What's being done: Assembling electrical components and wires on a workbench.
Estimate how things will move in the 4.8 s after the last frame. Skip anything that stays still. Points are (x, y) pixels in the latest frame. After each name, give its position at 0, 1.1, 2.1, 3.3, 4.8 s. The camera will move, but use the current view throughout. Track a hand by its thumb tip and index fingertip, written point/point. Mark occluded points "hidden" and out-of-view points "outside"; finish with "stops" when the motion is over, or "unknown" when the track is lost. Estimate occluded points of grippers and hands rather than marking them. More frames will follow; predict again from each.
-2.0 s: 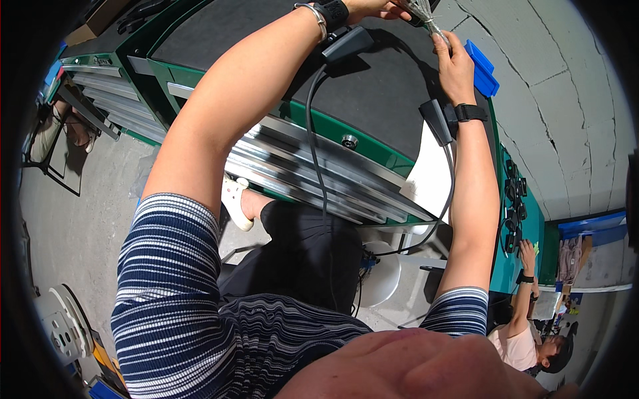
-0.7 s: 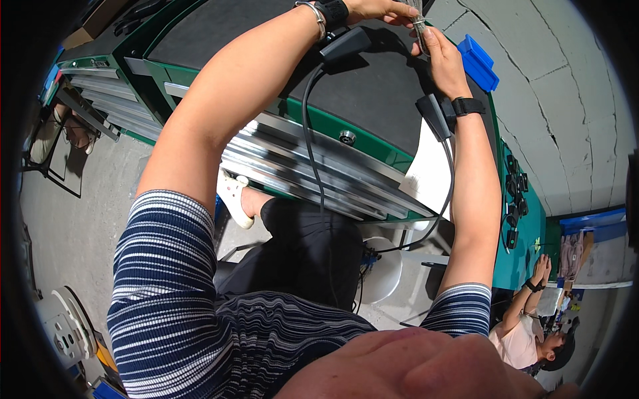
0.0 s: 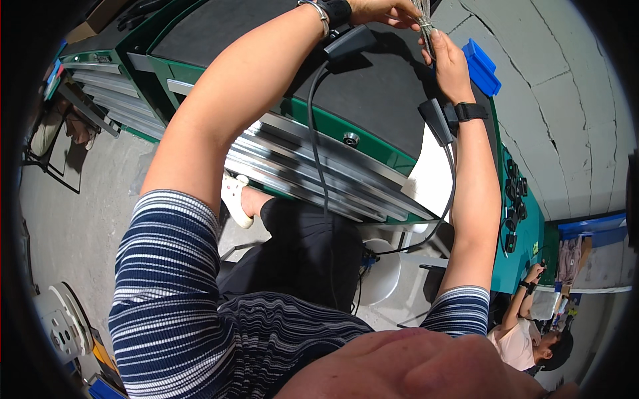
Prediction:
coiled silver cable with blue connector: (425, 25) (430, 26) (415, 39) (407, 49) (408, 44)
left hand: (418, 14)/(422, 13) (419, 13)/outside (396, 32)/(395, 20) (394, 48)/(390, 39) (400, 43)/(397, 36)
right hand: (433, 31)/(419, 43) (426, 33)/(427, 40) (415, 47)/(423, 46) (406, 55)/(404, 57) (406, 53)/(408, 42)

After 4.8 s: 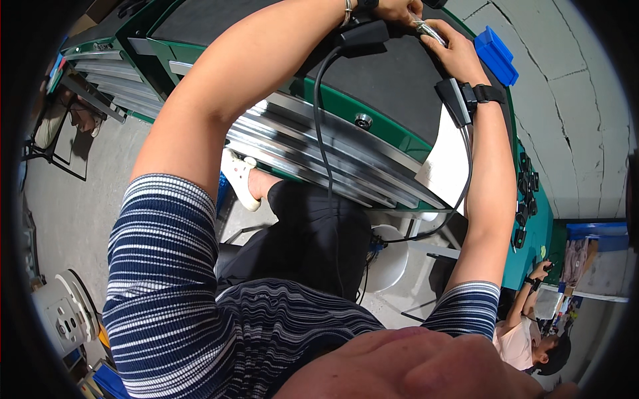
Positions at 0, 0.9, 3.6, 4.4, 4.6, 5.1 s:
coiled silver cable with blue connector: (423, 27) hidden (360, 251) hidden hidden hidden
left hand: (414, 25)/(411, 18) (443, 24)/(431, 13) outside outside outside outside
right hand: (421, 35)/(423, 25) (519, 12)/(519, 15) (347, 262)/(346, 253) (324, 226)/(324, 221) (323, 213)/(328, 211) (326, 209)/(331, 208)

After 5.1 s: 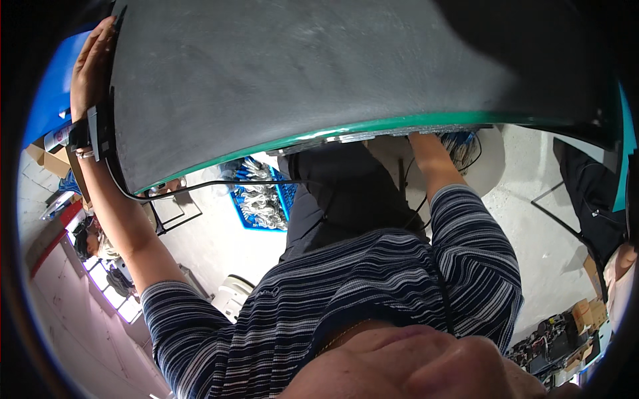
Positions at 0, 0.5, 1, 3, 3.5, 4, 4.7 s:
white sheet of paper: hidden (405, 134) (617, 201) (215, 106) stops
left hand: (101, 40)/(111, 21) (137, 7)/outside outside (267, 196)/(268, 198) (278, 178)/(281, 183) (277, 173)/(272, 178) (86, 222)/(74, 211)
right hand: (393, 114)/(400, 108) (414, 147)/(416, 132) unknown

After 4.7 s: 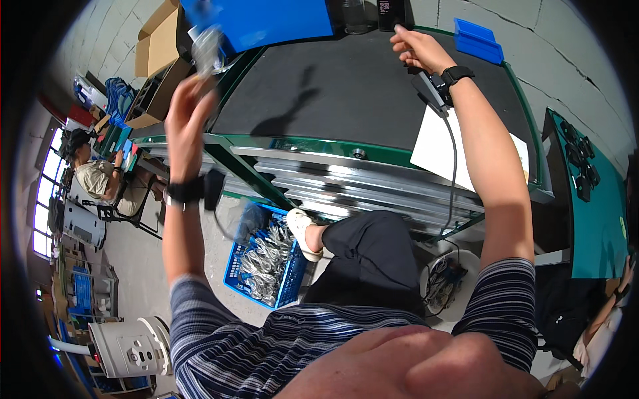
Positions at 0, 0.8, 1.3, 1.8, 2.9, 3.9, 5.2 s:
coiled silver cable with blue connector: (207, 48) (407, 22) (388, 28) (407, 29) (431, 27) (420, 22) (423, 30)
left hand: (208, 98)/(206, 79) (371, 25)/(382, 40) (400, 41)/(403, 38) (414, 51)/(413, 31) (405, 62)/(398, 50) (400, 33)/(396, 33) (410, 49)/(397, 41)
right hand: (395, 29)/(389, 43) (425, 18)/(418, 15) (410, 31)/(406, 17) (416, 15)/(399, 21) (427, 23)/(417, 25) (407, 32)/(406, 28) (431, 22)/(419, 31)

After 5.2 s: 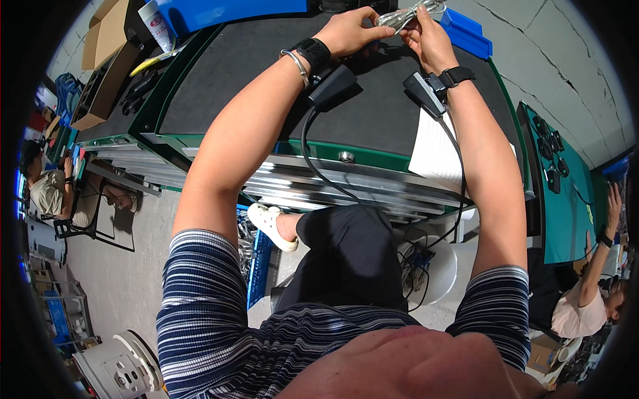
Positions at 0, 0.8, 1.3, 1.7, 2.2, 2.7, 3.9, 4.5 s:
coiled silver cable with blue connector: (409, 16) (412, 16) (420, 16) (428, 13) (377, 30) (374, 11) (375, 19) (385, 23)
left hand: (393, 36)/(377, 25) (394, 44)/(378, 31) (389, 55)/(377, 34) (384, 27)/(373, 25) (375, 9)/(379, 18) (378, 22)/(377, 27) (382, 22)/(381, 26) (396, 29)/(383, 47)
right hand: (419, 8)/(403, 17) (416, 9)/(402, 16) (418, 12)/(411, 18) (421, 9)/(414, 12) (400, 18)/(389, 1) (403, 11)/(397, 2) (394, 14)/(384, 10) (397, 8)/(385, 5)

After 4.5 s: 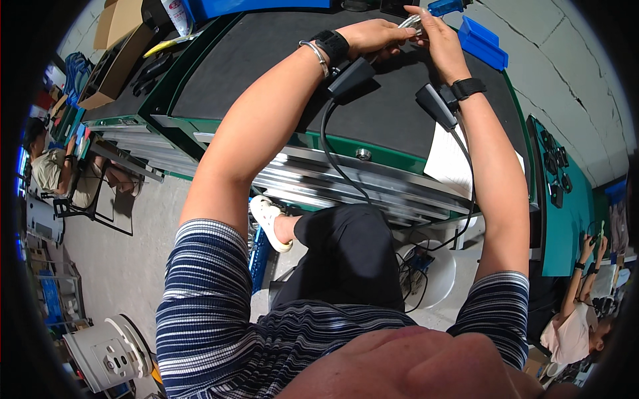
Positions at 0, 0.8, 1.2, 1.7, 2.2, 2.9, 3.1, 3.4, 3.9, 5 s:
coiled silver cable with blue connector: (407, 26) (416, 34) (412, 33) (410, 30) (403, 25) (394, 17) (391, 23) (389, 16) (387, 15) (386, 40)
left hand: (418, 33)/(403, 50) (416, 36)/(402, 56) (411, 26)/(402, 53) (408, 23)/(402, 50) (417, 35)/(406, 46) (406, 31)/(382, 25) (404, 35)/(380, 31) (394, 22)/(375, 15) (392, 24)/(372, 15) (398, 53)/(371, 38)
right hand: (421, 13)/(408, 9) (428, 11)/(414, 25) (430, 11)/(418, 23) (432, 11)/(424, 23) (428, 8)/(416, 17) (457, 11)/(440, 16) (451, 10)/(440, 18) (445, 16)/(437, 19) (450, 17)/(437, 8) (421, 28)/(423, 40)

